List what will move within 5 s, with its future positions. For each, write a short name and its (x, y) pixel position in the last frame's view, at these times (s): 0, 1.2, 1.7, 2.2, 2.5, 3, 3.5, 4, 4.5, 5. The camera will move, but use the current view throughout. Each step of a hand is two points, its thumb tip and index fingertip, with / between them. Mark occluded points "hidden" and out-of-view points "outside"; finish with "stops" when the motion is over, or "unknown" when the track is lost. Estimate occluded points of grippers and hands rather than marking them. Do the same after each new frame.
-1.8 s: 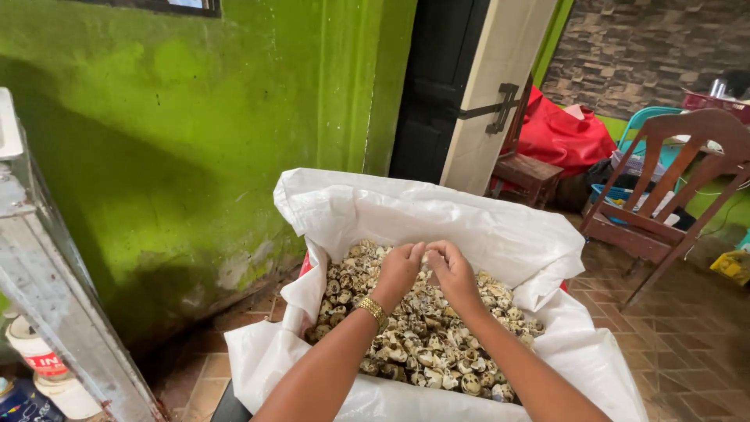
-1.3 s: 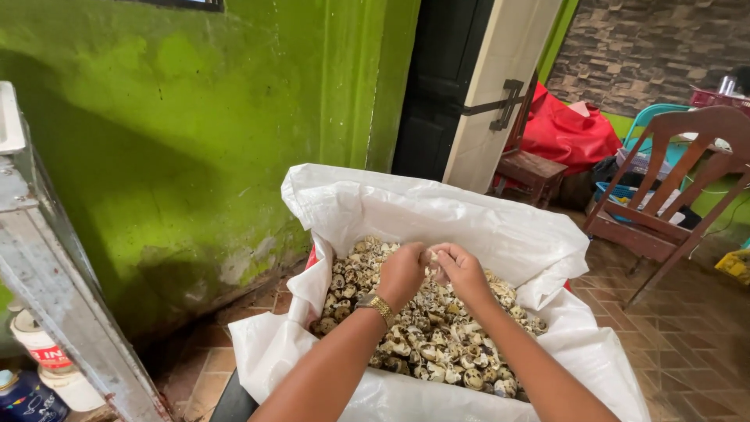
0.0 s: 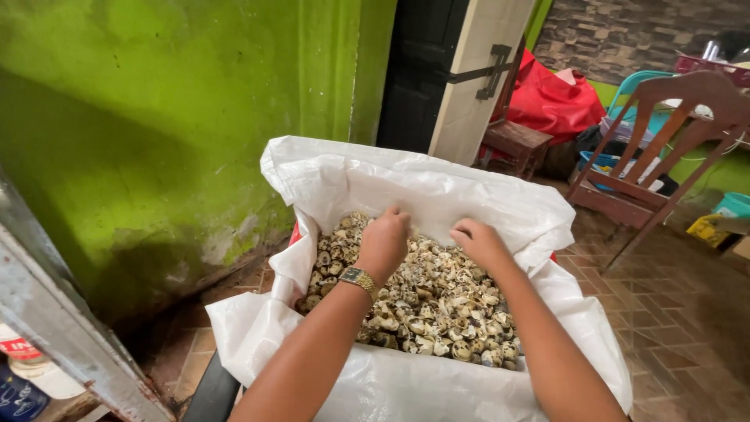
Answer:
left hand: (409, 233)/(405, 231) (437, 250)/(432, 234) (438, 244)/(435, 228) (423, 231)/(422, 237) (432, 240)/(429, 241) (428, 223)/(425, 248) (425, 227)/(425, 230) (424, 222)/(416, 240) (426, 220)/(423, 238) (431, 227)/(432, 245)
right hand: (450, 238)/(450, 235) (432, 229)/(431, 240) (435, 227)/(429, 228) (432, 225)/(429, 227) (437, 224)/(436, 230) (427, 230)/(425, 227) (437, 224)/(429, 223) (426, 227)/(428, 220) (437, 218)/(424, 213) (431, 224)/(426, 217)

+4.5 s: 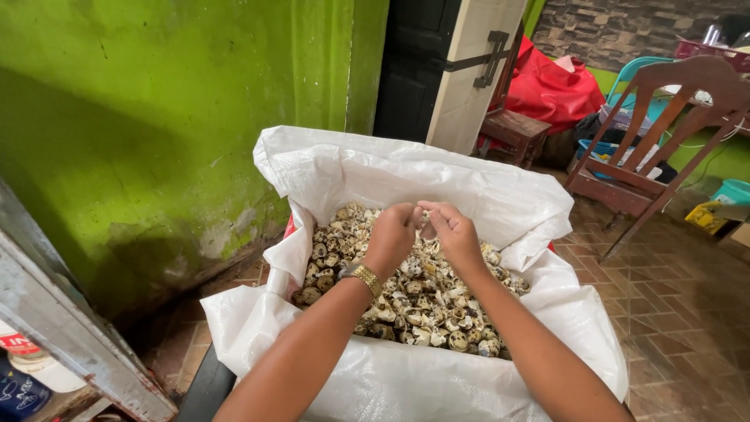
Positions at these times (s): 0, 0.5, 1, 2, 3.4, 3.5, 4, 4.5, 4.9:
left hand: (422, 213)/(419, 231) (428, 220)/(429, 238) (426, 226)/(429, 238) (426, 215)/(428, 219) (430, 233)/(433, 214) (437, 239)/(437, 216) (430, 221)/(429, 228) (423, 208)/(419, 234) (431, 217)/(433, 238)
right hand: (433, 211)/(420, 206) (427, 217)/(422, 209) (427, 218)/(428, 217) (421, 213)/(419, 197) (428, 215)/(429, 216) (429, 214)/(431, 221) (437, 206)/(428, 222) (417, 215)/(418, 207) (431, 207)/(432, 225)

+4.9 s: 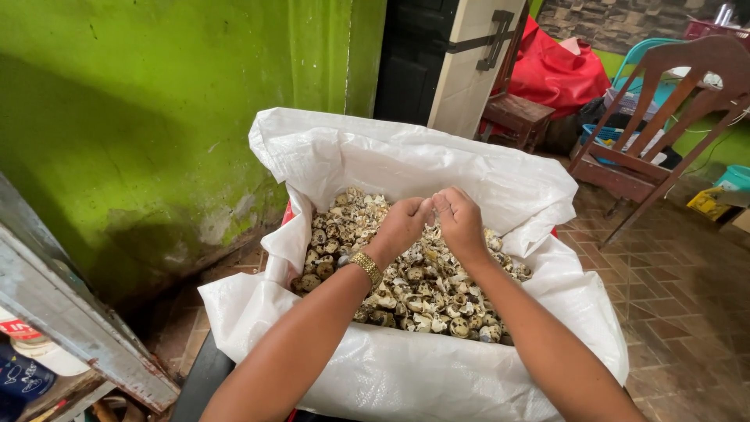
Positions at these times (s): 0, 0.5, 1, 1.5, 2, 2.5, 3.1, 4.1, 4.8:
left hand: (433, 204)/(435, 225) (417, 207)/(423, 206) (423, 200)/(427, 202) (422, 203)/(424, 207) (429, 217)/(431, 218) (418, 247)/(418, 244) (397, 227)/(397, 222) (429, 225)/(428, 219) (426, 219)/(427, 220)
right hand: (434, 195)/(434, 213) (434, 200)/(429, 190) (434, 196)/(442, 224) (428, 208)/(423, 194) (432, 199)/(427, 191) (454, 260)/(466, 255) (445, 244)/(447, 237) (432, 210)/(423, 211) (430, 204)/(423, 210)

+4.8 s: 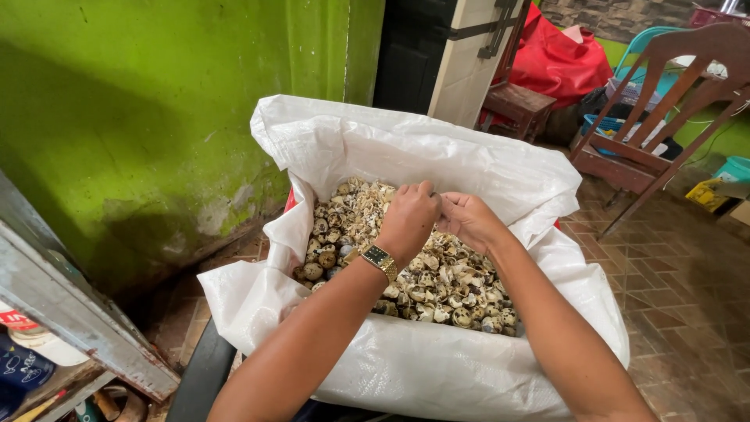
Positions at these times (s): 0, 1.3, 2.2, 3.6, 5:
handful of speckled quail eggshells: (437, 203) (446, 209) (430, 198) (424, 193) (423, 210)
left hand: (429, 211)/(431, 213) (433, 209)/(435, 201) (429, 202)/(431, 204) (426, 179)/(432, 188) (422, 210)/(419, 206)
right hand: (434, 196)/(426, 202) (440, 195)/(438, 202) (443, 190)/(440, 196) (424, 187)/(426, 182) (426, 206)/(421, 206)

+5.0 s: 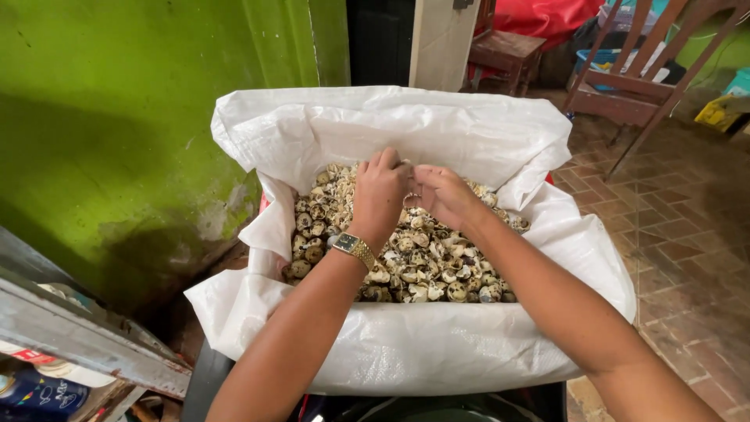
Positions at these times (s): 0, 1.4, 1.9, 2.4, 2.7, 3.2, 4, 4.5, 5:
handful of speckled quail eggshells: (410, 183) (406, 185) (402, 179) (383, 175) hidden hidden hidden hidden hidden
handful of speckled quail eggshells: hidden hidden hidden hidden hidden (409, 192) (411, 186) (420, 174) (417, 180)
left hand: (411, 182)/(407, 179) (402, 161)/(415, 191) (396, 167)/(402, 178) (396, 171)/(390, 183) (396, 169)/(399, 194) (408, 195)/(409, 188) (404, 193)/(403, 191) (414, 184)/(417, 171) (409, 190)/(407, 192)
right hand: (413, 177)/(406, 179) (409, 165)/(422, 181) (406, 181)/(403, 178) (430, 177)/(430, 175) (423, 207)/(439, 218) (418, 209)/(410, 215) (419, 174)/(414, 192) (422, 173)/(421, 177) (422, 172)/(423, 198)

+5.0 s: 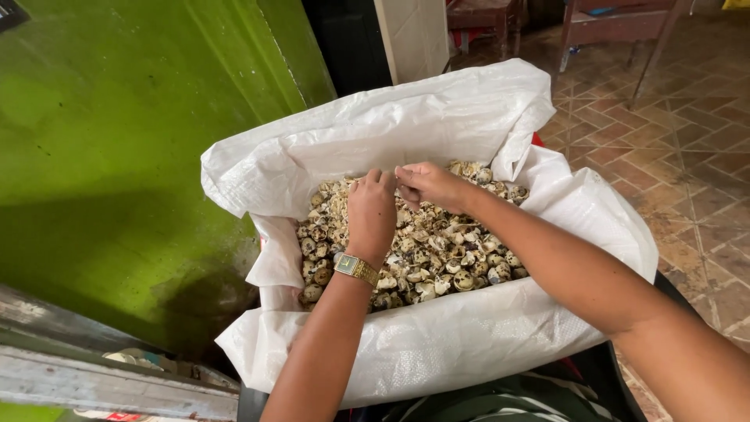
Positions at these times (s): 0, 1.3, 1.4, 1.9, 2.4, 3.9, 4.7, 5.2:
handful of speckled quail eggshells: hidden (383, 201) (374, 202) (363, 189) (373, 192) (362, 186) (368, 190) (368, 192)
left hand: (393, 188)/(391, 191) (366, 203)/(371, 205) (362, 197)/(363, 197) (353, 190)/(360, 185) (364, 194)/(367, 189) (358, 169)/(364, 189) (363, 188)/(369, 205) (366, 171)/(378, 183)
right hand: (396, 169)/(405, 193) (409, 214)/(417, 217) (395, 218)/(392, 218) (378, 192)/(373, 196) (383, 185)/(379, 185) (363, 183)/(370, 203) (378, 199)/(373, 188) (364, 182)/(378, 188)

